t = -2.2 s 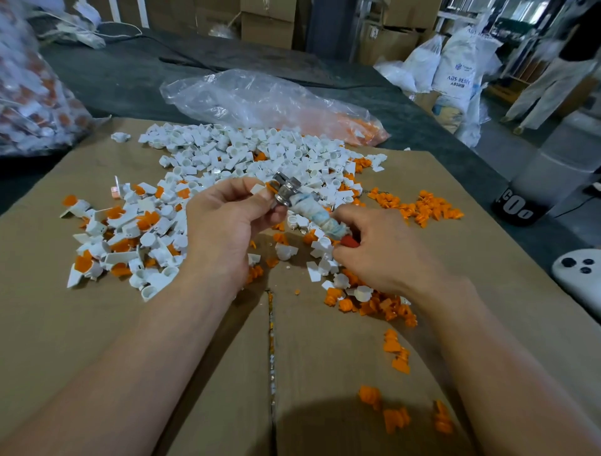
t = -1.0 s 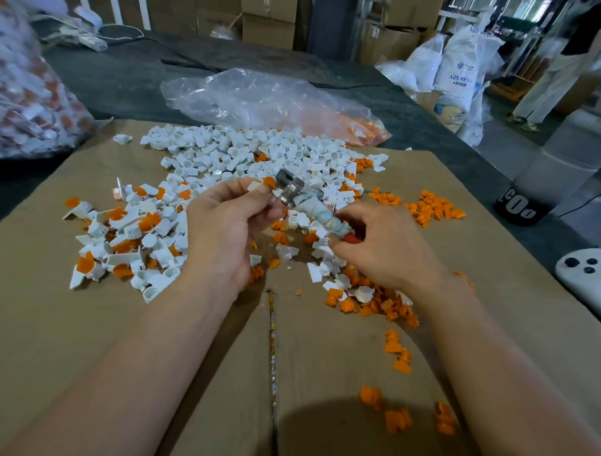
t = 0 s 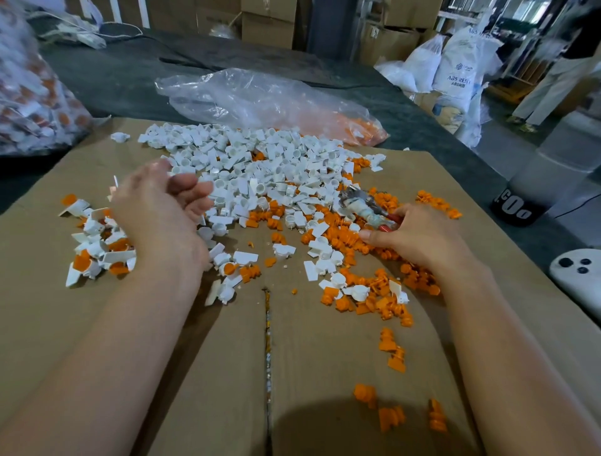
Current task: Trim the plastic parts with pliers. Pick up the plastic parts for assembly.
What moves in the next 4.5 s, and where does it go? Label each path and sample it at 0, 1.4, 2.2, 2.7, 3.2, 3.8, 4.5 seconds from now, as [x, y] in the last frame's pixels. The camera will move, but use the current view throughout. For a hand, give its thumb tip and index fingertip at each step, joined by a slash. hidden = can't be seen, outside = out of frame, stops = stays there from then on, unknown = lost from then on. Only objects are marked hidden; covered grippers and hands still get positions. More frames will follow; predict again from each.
pliers with taped red and black handles: [370, 213] [414, 239] stops
small white plastic part: hidden [268, 232] [282, 227] [294, 222] [305, 220] stops
small orange plastic part: hidden hidden hidden [303, 224] [313, 221] stops
left hand: [165, 161]/[196, 169] [270, 233]/[274, 213] [274, 199]/[279, 183] [300, 228]/[311, 210] [312, 232]/[319, 209] [309, 237]/[316, 211] [313, 235]/[318, 209]
right hand: [355, 229]/[388, 217] [322, 213]/[323, 198] [309, 236]/[306, 229] [308, 219]/[296, 205] [312, 216]/[316, 207] [310, 219]/[312, 218] [314, 217]/[317, 215]

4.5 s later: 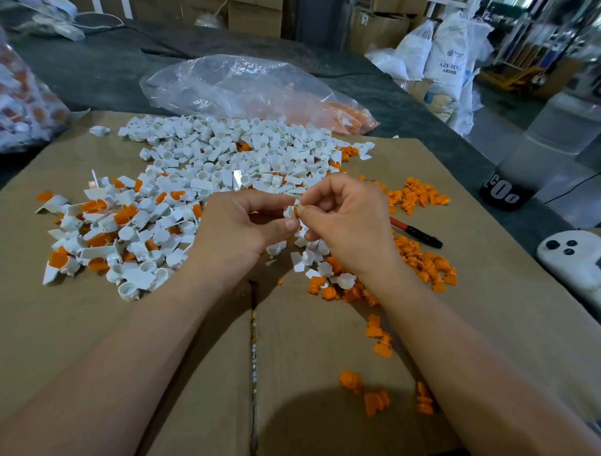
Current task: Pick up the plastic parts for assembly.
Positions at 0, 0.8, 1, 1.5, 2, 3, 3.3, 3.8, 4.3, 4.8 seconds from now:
small white plastic part: [290, 212] [289, 203] [289, 209] [287, 196] [286, 199] [286, 204] [278, 204] [276, 200] [278, 202] [277, 208]
small orange plastic part: [298, 212] [300, 200] [299, 207] [299, 200] [298, 203] [295, 208] [291, 208] [289, 207] [290, 211] [287, 218]
left hand: [297, 224]/[301, 197] [296, 215]/[295, 187] [297, 221]/[299, 192] [291, 208]/[293, 191] [292, 213]/[294, 193] [293, 222]/[296, 197] [290, 218]/[288, 196] [286, 212]/[288, 197] [289, 216]/[288, 200] [286, 221]/[284, 212]
right hand: [297, 206]/[299, 203] [296, 201]/[300, 207] [294, 205]/[299, 214] [303, 201]/[297, 183] [299, 209]/[294, 194] [295, 211]/[294, 203] [285, 219]/[290, 203] [281, 221]/[283, 184] [294, 211]/[288, 185] [287, 216]/[285, 209]

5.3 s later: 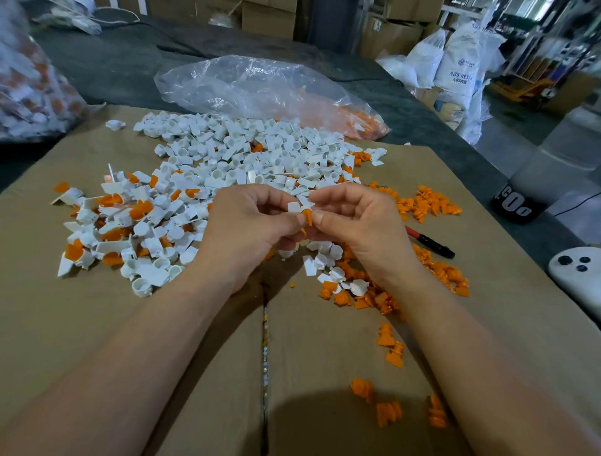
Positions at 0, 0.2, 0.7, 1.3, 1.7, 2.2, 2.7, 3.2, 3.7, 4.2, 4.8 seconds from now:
pliers with taped red and black handles: [411, 232] [411, 232] [411, 232] [411, 232] [411, 232] [411, 232] [411, 232] [411, 232] [411, 232] [411, 232] [371, 227]
right hand: [308, 215]/[308, 197] [309, 218]/[307, 207] [310, 218]/[311, 213] [306, 231]/[299, 201] [304, 234]/[297, 201] [301, 238]/[302, 196] [304, 234]/[300, 200] [310, 225]/[301, 199] [305, 212]/[301, 224] [305, 208]/[304, 221] [354, 251]/[378, 221]

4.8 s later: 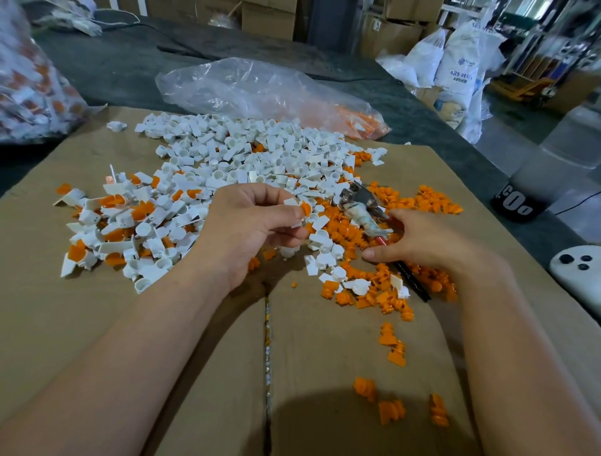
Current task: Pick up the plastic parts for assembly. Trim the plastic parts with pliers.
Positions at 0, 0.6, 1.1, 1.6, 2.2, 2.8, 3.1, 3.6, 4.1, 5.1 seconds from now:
pliers with taped red and black handles: [373, 227] [389, 178] [346, 200] [333, 209] [329, 211] [322, 211] [335, 203] [368, 209] [368, 216] [366, 220]
small white plastic part: [292, 202] [278, 191] [271, 180] [271, 177] [266, 179] [262, 179] [265, 173] [141, 165] hidden hidden
small orange plastic part: [305, 209] [292, 193] [287, 179] [285, 177] [279, 177] [275, 177] [278, 170] [127, 163] hidden hidden
left hand: [304, 215]/[301, 211] [291, 200]/[287, 194] [290, 185]/[284, 181] [291, 181]/[283, 178] [280, 184]/[279, 181] [274, 185]/[272, 181] [278, 177]/[278, 182] [130, 167]/[161, 172] [236, 165]/[246, 159] [266, 222]/[279, 215]
right hand: [356, 250]/[379, 221] [394, 203]/[379, 180] [345, 222]/[338, 196] [335, 234]/[342, 229] [336, 237]/[342, 234] [329, 234]/[333, 232] [338, 227]/[336, 210] [352, 223]/[380, 201] [346, 227]/[378, 215] [347, 220]/[371, 200]

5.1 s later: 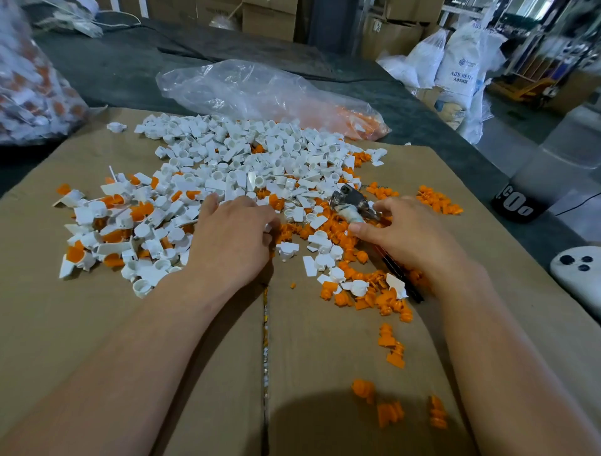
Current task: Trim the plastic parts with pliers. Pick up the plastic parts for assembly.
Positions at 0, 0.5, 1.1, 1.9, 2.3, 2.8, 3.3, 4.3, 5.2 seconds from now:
pliers with taped red and black handles: [364, 221] [419, 243] stops
small white plastic part: hidden hidden [269, 197] [295, 217] [296, 212] [302, 217] [302, 218] [305, 207] [293, 206]
small orange plastic part: hidden hidden hidden [301, 207] [302, 203] [308, 209] [311, 210] [316, 212] [305, 214]
left hand: [265, 223]/[278, 216] [272, 213]/[272, 177] [281, 203]/[280, 170] [309, 227]/[307, 193] [312, 226]/[311, 189] [314, 233]/[313, 199] [312, 239]/[316, 200] [307, 223]/[318, 199] [302, 221]/[297, 219]
right hand: [346, 221]/[370, 201] [296, 227]/[289, 217] [289, 236]/[283, 225] [304, 202]/[299, 195] [307, 199]/[304, 194] [306, 208]/[309, 208] [307, 214]/[311, 212] [306, 227]/[306, 199] [299, 232]/[299, 203]

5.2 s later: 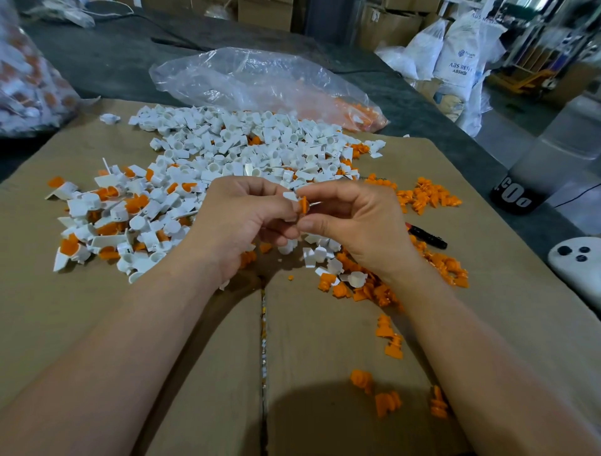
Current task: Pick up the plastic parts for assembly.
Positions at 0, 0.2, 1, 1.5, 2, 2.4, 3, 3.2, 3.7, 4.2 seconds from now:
small orange plastic part: [303, 205] [306, 208] [305, 207] [311, 212] [310, 210] [312, 213] [311, 216] [308, 205] [312, 212] [313, 209]
right hand: [297, 223]/[297, 194] [297, 216]/[298, 179] [303, 223]/[298, 185] [300, 227]/[305, 184] [305, 222]/[304, 174] [307, 222]/[308, 179] [304, 225]/[303, 183] [309, 211]/[304, 180] [308, 209]/[310, 214] [311, 204]/[309, 213]

